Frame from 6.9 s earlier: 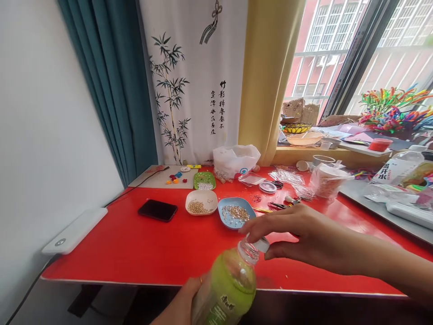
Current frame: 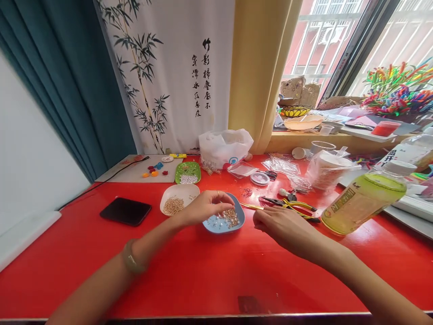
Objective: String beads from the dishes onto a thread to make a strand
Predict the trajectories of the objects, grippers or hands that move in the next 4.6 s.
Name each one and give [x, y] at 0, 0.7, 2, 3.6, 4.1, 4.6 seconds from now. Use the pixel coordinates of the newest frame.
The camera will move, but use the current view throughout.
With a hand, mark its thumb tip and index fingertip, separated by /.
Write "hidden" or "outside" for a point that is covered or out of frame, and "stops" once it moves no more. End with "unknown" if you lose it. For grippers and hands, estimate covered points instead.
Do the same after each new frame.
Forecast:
thin clear beading thread: hidden [238, 188] [247, 188] hidden hidden hidden
left hand: [233, 208]/[234, 208] [215, 215]/[220, 216] [219, 225]/[220, 224] unknown
right hand: [260, 222]/[260, 228] [243, 190]/[239, 191] [255, 181]/[255, 181] unknown

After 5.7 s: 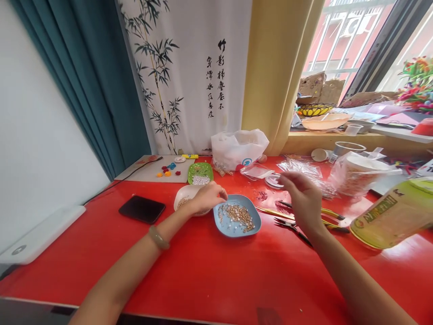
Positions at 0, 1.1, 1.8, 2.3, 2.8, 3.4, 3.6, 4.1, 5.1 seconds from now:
thin clear beading thread: [278, 180] [296, 182] [248, 198] [249, 201] [248, 202] [247, 201] [247, 201] [249, 199] [266, 186]
left hand: [226, 201]/[227, 202] [226, 217]/[227, 220] [237, 195]/[235, 190] [239, 194]/[238, 194] [239, 195]/[237, 194] [239, 195]/[238, 195] [240, 196]/[238, 195] [236, 191]/[235, 188] [246, 225]/[257, 227]
right hand: [282, 179]/[280, 176] [306, 174]/[303, 173] [253, 198]/[252, 203] [251, 204]/[255, 210] [251, 204]/[255, 210] [250, 204]/[254, 210] [250, 204]/[253, 210] [250, 200]/[252, 207] [269, 186]/[267, 191]

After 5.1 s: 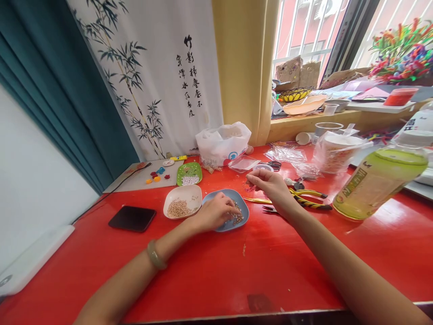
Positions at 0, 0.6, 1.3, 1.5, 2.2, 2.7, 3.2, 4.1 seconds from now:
thin clear beading thread: [246, 177] [249, 173] [250, 173] [248, 173] [231, 191] stops
left hand: [234, 217]/[245, 217] [238, 213]/[243, 214] [238, 209]/[239, 209] [231, 193]/[231, 191] [224, 186]/[225, 182] stops
right hand: [248, 176]/[248, 182] [251, 173]/[251, 179] [252, 172]/[252, 178] [251, 174]/[251, 179] [233, 191]/[237, 199] stops

